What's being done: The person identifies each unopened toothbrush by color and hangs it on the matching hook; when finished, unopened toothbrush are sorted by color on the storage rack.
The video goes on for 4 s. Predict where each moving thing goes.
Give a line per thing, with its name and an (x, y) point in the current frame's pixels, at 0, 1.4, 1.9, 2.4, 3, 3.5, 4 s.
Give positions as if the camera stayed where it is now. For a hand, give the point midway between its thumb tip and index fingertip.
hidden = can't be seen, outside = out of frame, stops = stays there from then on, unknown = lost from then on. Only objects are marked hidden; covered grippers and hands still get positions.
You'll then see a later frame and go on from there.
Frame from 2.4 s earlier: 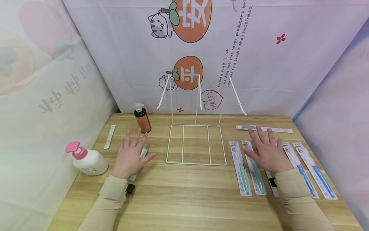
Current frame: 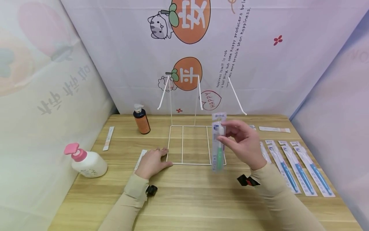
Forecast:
green toothbrush in packaging: (218, 141) (197, 103) (197, 99) (199, 99) (202, 96) stops
right hand: (223, 131) (201, 94) (201, 91) (201, 90) (224, 104) (251, 133) (253, 149)

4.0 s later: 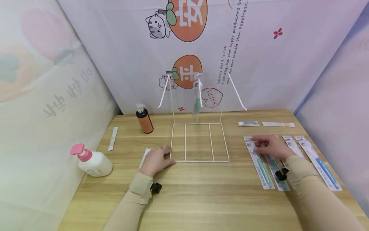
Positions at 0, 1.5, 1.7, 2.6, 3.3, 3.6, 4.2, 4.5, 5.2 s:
green toothbrush in packaging: (259, 163) (245, 151) (232, 145) (198, 131) (195, 112) (195, 107) (195, 105) (195, 105) (199, 102)
right hand: (256, 145) (245, 133) (234, 129) (206, 118) (203, 104) (203, 99) (203, 97) (202, 96) (216, 103)

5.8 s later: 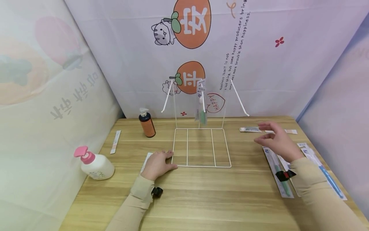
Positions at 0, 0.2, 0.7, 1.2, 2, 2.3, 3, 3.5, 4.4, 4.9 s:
green toothbrush in packaging: (277, 170) (277, 170) (277, 170) (280, 169) (264, 154) (241, 144) (207, 135) (202, 128) (202, 116) (201, 114)
right hand: (260, 131) (267, 140) (272, 150) (271, 151) (263, 136) (243, 129) (211, 124) (206, 119) (206, 109) (207, 110)

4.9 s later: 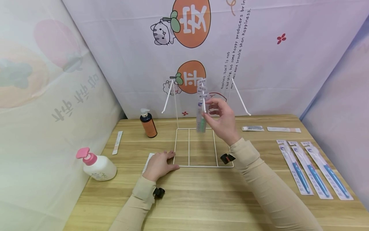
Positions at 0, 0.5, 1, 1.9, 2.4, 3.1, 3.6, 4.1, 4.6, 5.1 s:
blue toothbrush in packaging: (295, 167) (295, 167) (295, 167) (295, 167) (294, 167) (283, 148) (265, 140) (246, 136) (235, 117) (231, 105)
right hand: (208, 110) (230, 119) (283, 133) (288, 148) (288, 147) (284, 131) (269, 127) (251, 124) (241, 106) (236, 94)

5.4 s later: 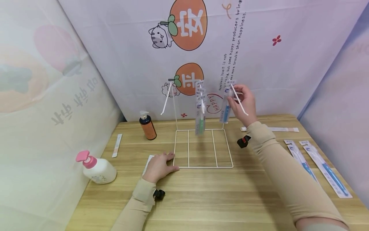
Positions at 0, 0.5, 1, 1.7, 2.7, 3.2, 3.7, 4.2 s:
blue toothbrush in packaging: (304, 165) (304, 165) (304, 165) (304, 165) (304, 166) (304, 166) (300, 161) (282, 147)
right hand: (233, 93) (234, 93) (261, 109) (297, 139) (295, 148) (295, 148) (294, 142) (285, 130)

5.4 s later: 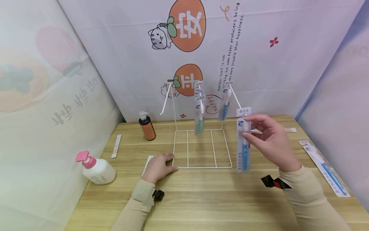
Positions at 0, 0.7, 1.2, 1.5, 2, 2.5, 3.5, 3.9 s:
blue toothbrush in packaging: (243, 140) (231, 119) (229, 112) stops
right hand: (248, 127) (238, 111) (235, 102) (235, 101) (237, 101) (262, 108) (311, 147) (313, 151)

